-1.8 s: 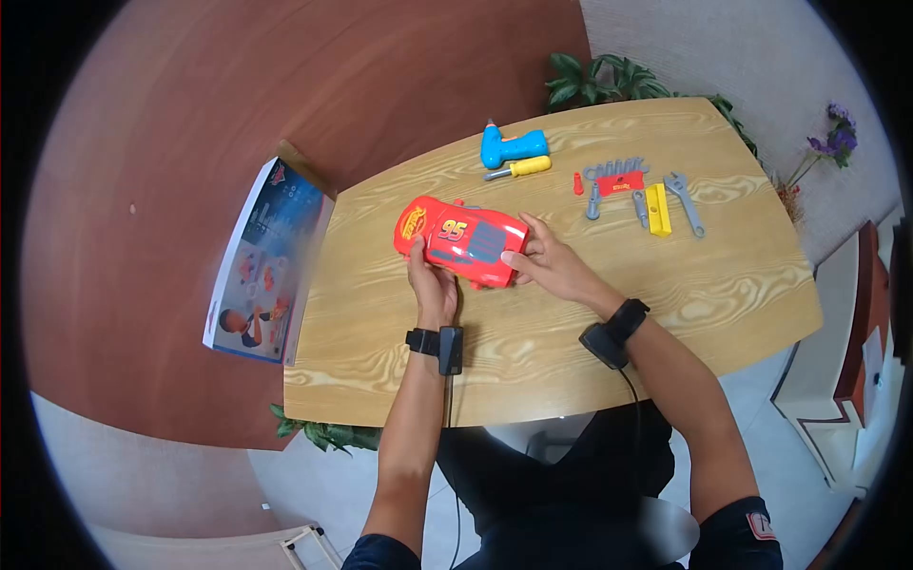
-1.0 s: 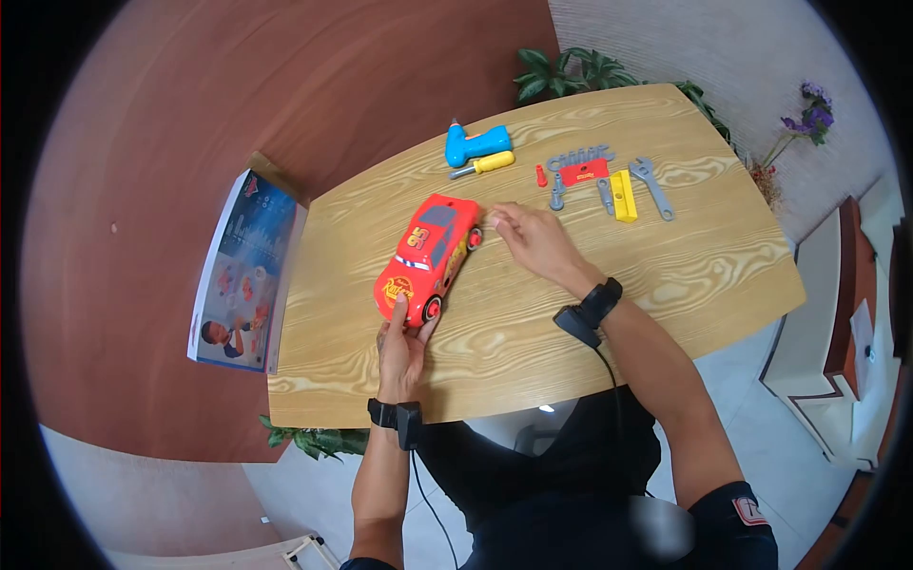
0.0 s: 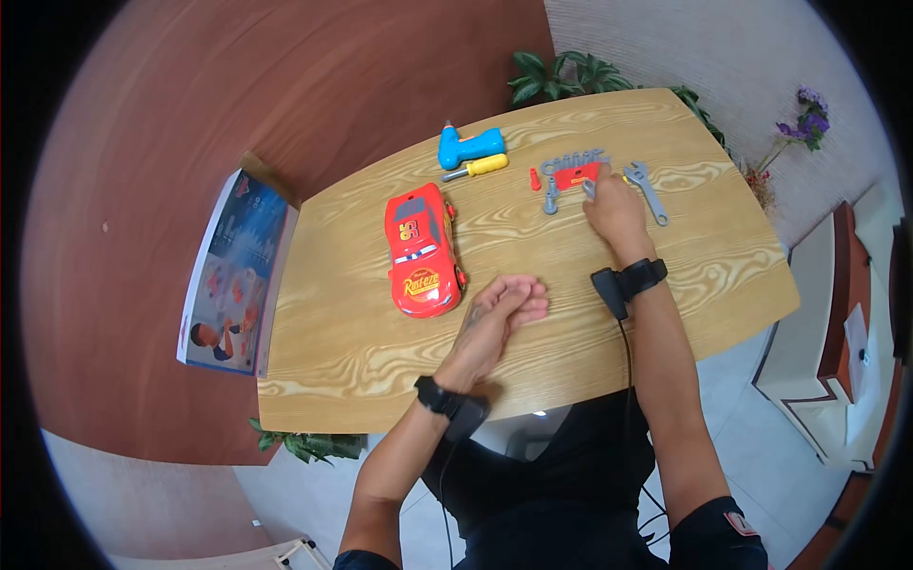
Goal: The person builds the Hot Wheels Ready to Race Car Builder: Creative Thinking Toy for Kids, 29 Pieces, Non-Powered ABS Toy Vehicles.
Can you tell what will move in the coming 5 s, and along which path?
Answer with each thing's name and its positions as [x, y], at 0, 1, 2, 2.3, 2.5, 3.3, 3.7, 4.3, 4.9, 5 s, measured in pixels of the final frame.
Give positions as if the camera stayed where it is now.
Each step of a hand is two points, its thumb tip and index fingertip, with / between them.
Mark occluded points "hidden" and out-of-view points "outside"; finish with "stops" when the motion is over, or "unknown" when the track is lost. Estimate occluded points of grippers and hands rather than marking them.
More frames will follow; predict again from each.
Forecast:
red toy race car: [424, 251] [424, 251] [424, 251] [424, 251] [424, 251] [416, 253] [438, 251] [447, 257] [437, 252] [437, 252]
gray toy exhaust pipe: [589, 188] [491, 235] [467, 231] [483, 225] [512, 244] [490, 259] [496, 247] [499, 245] hidden hidden
red plastic screw: [535, 180] [528, 173] [494, 238] [490, 239] [488, 240] [478, 243] [486, 232] [490, 231] [470, 242] [468, 246]
left hand: [522, 281]/[533, 277] [483, 222]/[502, 208] [466, 222]/[458, 202] [494, 227]/[485, 207] [509, 237]/[516, 234] [396, 231]/[366, 226] [418, 230]/[393, 222] [425, 235]/[406, 221] [397, 229]/[432, 229] [396, 227]/[434, 228]
right hand: [592, 193]/[602, 173] [526, 171]/[532, 160] [494, 244]/[492, 230] [501, 231]/[497, 225] [507, 227]/[496, 221] [488, 235]/[485, 222] [492, 233]/[490, 219] [494, 235]/[488, 223] [492, 252]/[474, 237] [492, 257]/[472, 241]

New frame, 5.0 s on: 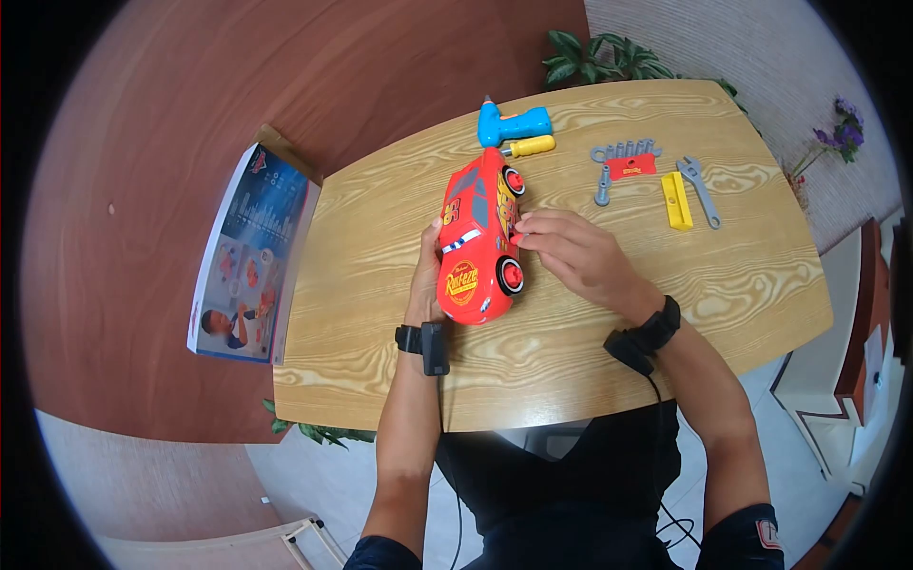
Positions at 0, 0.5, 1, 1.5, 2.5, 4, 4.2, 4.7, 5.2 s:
red toy race car: [476, 239] [493, 233] [495, 228] [494, 227] [489, 237] [490, 250] stops
gray toy exhaust pipe: hidden hidden [546, 236] [538, 212] [532, 225] [531, 238] stops
red plastic screw: [518, 238] [540, 224] hidden hidden hidden [539, 248] stops
left hand: [433, 211]/[474, 212] [443, 213]/[480, 207] [461, 218]/[447, 196] [466, 218]/[443, 196] [461, 216]/[446, 193] [522, 227]/[523, 213] stops
right hand: [544, 252]/[524, 233] [535, 230]/[522, 216] [541, 215]/[534, 205] [546, 211]/[539, 206] [535, 234]/[533, 227] [540, 242]/[541, 246] [537, 243]/[533, 241] stops

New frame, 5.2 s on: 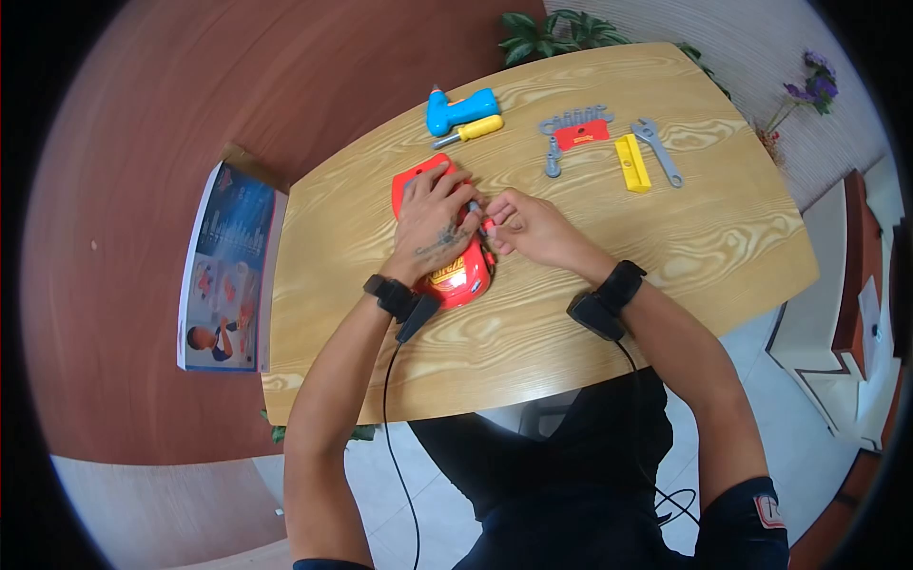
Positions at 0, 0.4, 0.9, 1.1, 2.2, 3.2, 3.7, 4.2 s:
red toy race car: [442, 232] [441, 233] [440, 233] [439, 232] [439, 236] [436, 236] [439, 234] [444, 210]
gray toy exhaust pipe: [478, 215] [477, 215] [479, 218] hidden hidden hidden [468, 216] [481, 184]
left hand: [473, 212]/[474, 194] [475, 208]/[475, 194] [474, 204]/[472, 194] [472, 204]/[471, 193] [466, 206]/[465, 196] [464, 206]/[464, 195] [399, 210]/[396, 218] [413, 197]/[400, 182]

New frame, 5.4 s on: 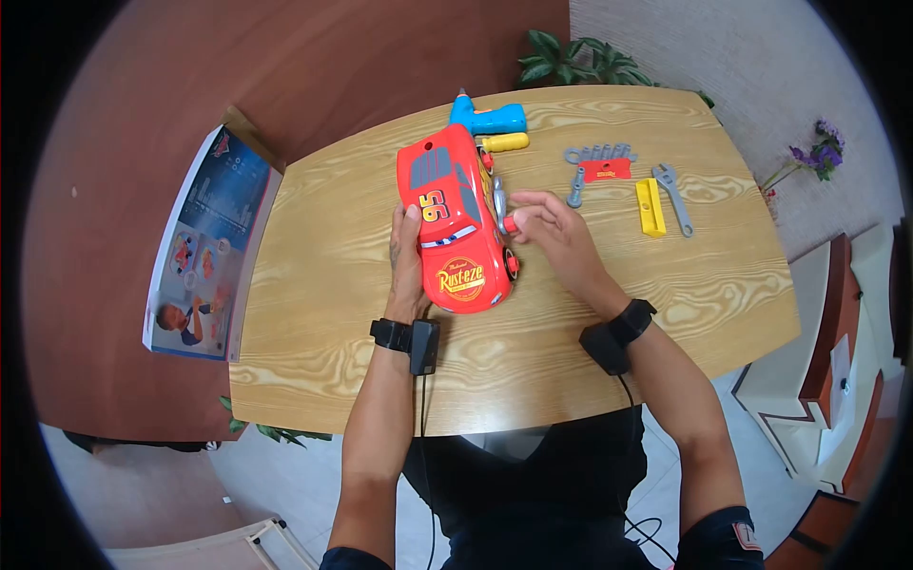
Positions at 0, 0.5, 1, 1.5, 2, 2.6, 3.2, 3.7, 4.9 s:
red toy race car: [455, 221] [457, 220] [459, 217] [460, 216] [465, 220] [471, 226] [465, 223] [463, 222] [476, 237]
gray toy exhaust pipe: [499, 204] [502, 203] [510, 203] [510, 201] [515, 207] [520, 213] [511, 207] [508, 206] [525, 226]
red plastic screw: [509, 224] [513, 225] hidden hidden hidden [530, 236] [523, 228] [520, 230] [530, 254]
gray toy wrench: [673, 198] [673, 198] [673, 198] [673, 198] [673, 198] [671, 194] [658, 185] [553, 232] [556, 250]
left hand: [414, 201]/[427, 191] [416, 203]/[430, 192] [435, 215]/[405, 184] [432, 218]/[405, 185] [439, 222]/[411, 186] [431, 208]/[433, 184] [412, 201]/[443, 186] [404, 198]/[458, 187] [426, 201]/[467, 197]
right hand: [514, 217]/[509, 201] [511, 220]/[504, 202] [518, 212]/[515, 218] [517, 221]/[514, 218] [524, 217]/[534, 228] [671, 188]/[687, 189] [659, 187]/[655, 169] [539, 233]/[541, 222] [543, 256]/[546, 256]

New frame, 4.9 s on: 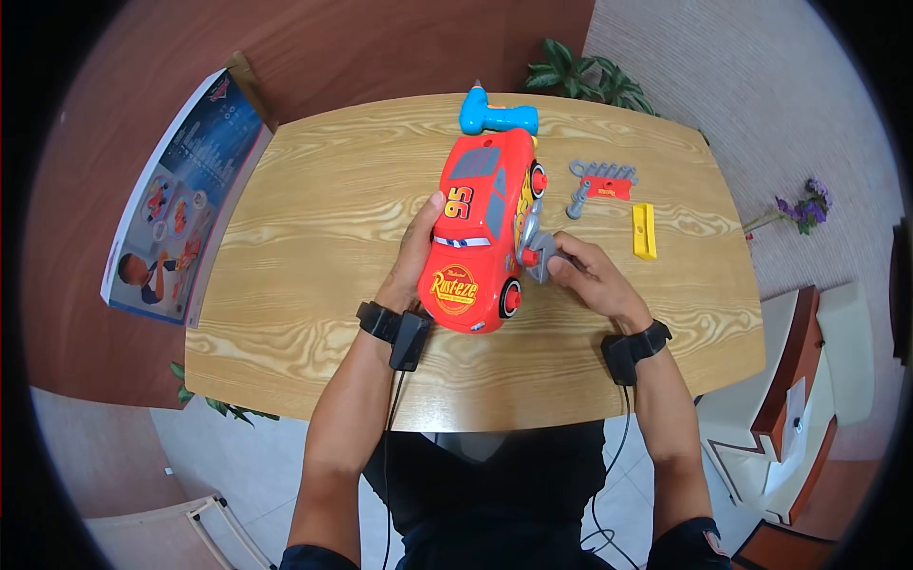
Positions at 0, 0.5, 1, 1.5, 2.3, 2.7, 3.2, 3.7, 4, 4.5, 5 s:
red toy race car: [478, 231] [461, 202] [456, 205] [455, 290] [448, 270] [451, 272] [417, 260] [441, 255] [455, 258] [462, 263] [454, 244]
gray toy exhaust pipe: [529, 228] [506, 183] hidden hidden hidden hidden hidden [394, 241] [406, 254] hidden hidden
red plastic screw: [529, 256] [518, 204] [488, 219] [455, 236] hidden hidden [372, 238] [392, 241] [402, 247] hidden hidden
gray toy wrench: [558, 256] [583, 221] [560, 236] [551, 228] [547, 271] [538, 269] [677, 189] [678, 224] [678, 232] stops
left hand: [435, 185]/[473, 188] [441, 188]/[418, 165] [330, 203]/[404, 183] [396, 279]/[415, 270] [373, 304]/[407, 282] [378, 302]/[418, 282] [369, 295]/[386, 266] [399, 285]/[413, 263] [422, 326]/[429, 305] [438, 295]/[462, 270] [456, 272]/[472, 241]
right hand: [544, 260]/[543, 261] [589, 209]/[577, 223] [565, 204]/[544, 209] [548, 216]/[538, 230] [537, 271]/[525, 269] [529, 268]/[521, 277] [672, 182]/[668, 174] [674, 220]/[682, 202] [687, 204]/[696, 189] [590, 204]/[595, 181] [594, 197]/[596, 178]

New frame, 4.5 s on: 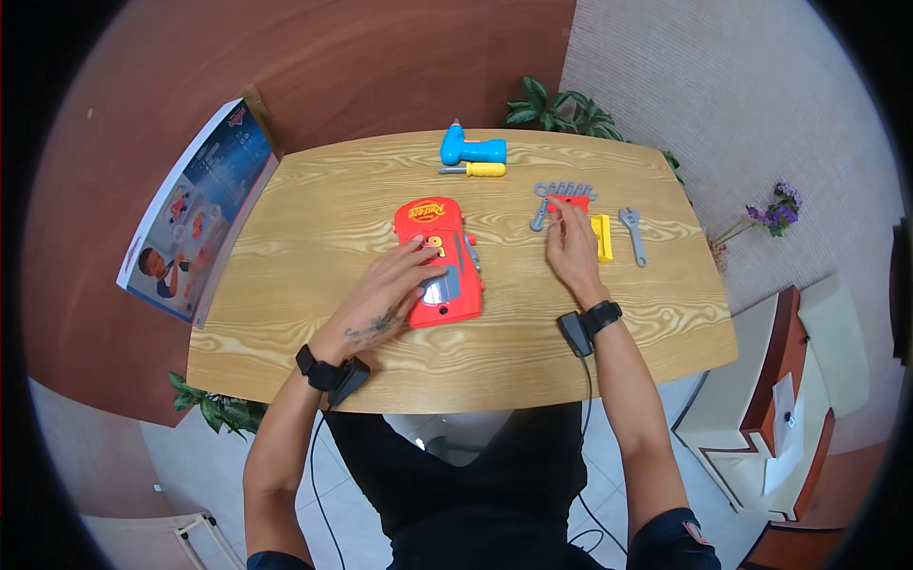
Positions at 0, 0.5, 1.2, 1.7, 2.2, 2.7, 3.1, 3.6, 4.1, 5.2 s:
red toy race car: [439, 261] [434, 248] [432, 244] [425, 260] stops
yellow toy spoiler: [602, 237] [602, 237] [601, 238] [547, 259] [500, 253] [497, 253] [498, 254] [497, 254] [496, 233] [494, 246]
gray plastic screw: [542, 209] [545, 207] hidden hidden hidden hidden hidden hidden [542, 250] [545, 250]
left hand: [420, 287]/[440, 266] [436, 271]/[448, 246] [455, 258]/[456, 228] [462, 264]/[457, 235] [464, 265]/[457, 238] [476, 280]/[489, 257] [481, 282]/[489, 258] [489, 287]/[486, 262] [463, 254]/[465, 230] [472, 280]/[476, 255]
right hand: [550, 216]/[553, 197] [553, 211]/[555, 195] [616, 218]/[626, 224] [551, 250]/[552, 270] [502, 242]/[509, 264] [499, 242]/[503, 263] [510, 239]/[508, 254] [501, 243]/[503, 259] [505, 244]/[506, 237] [514, 243]/[515, 231]

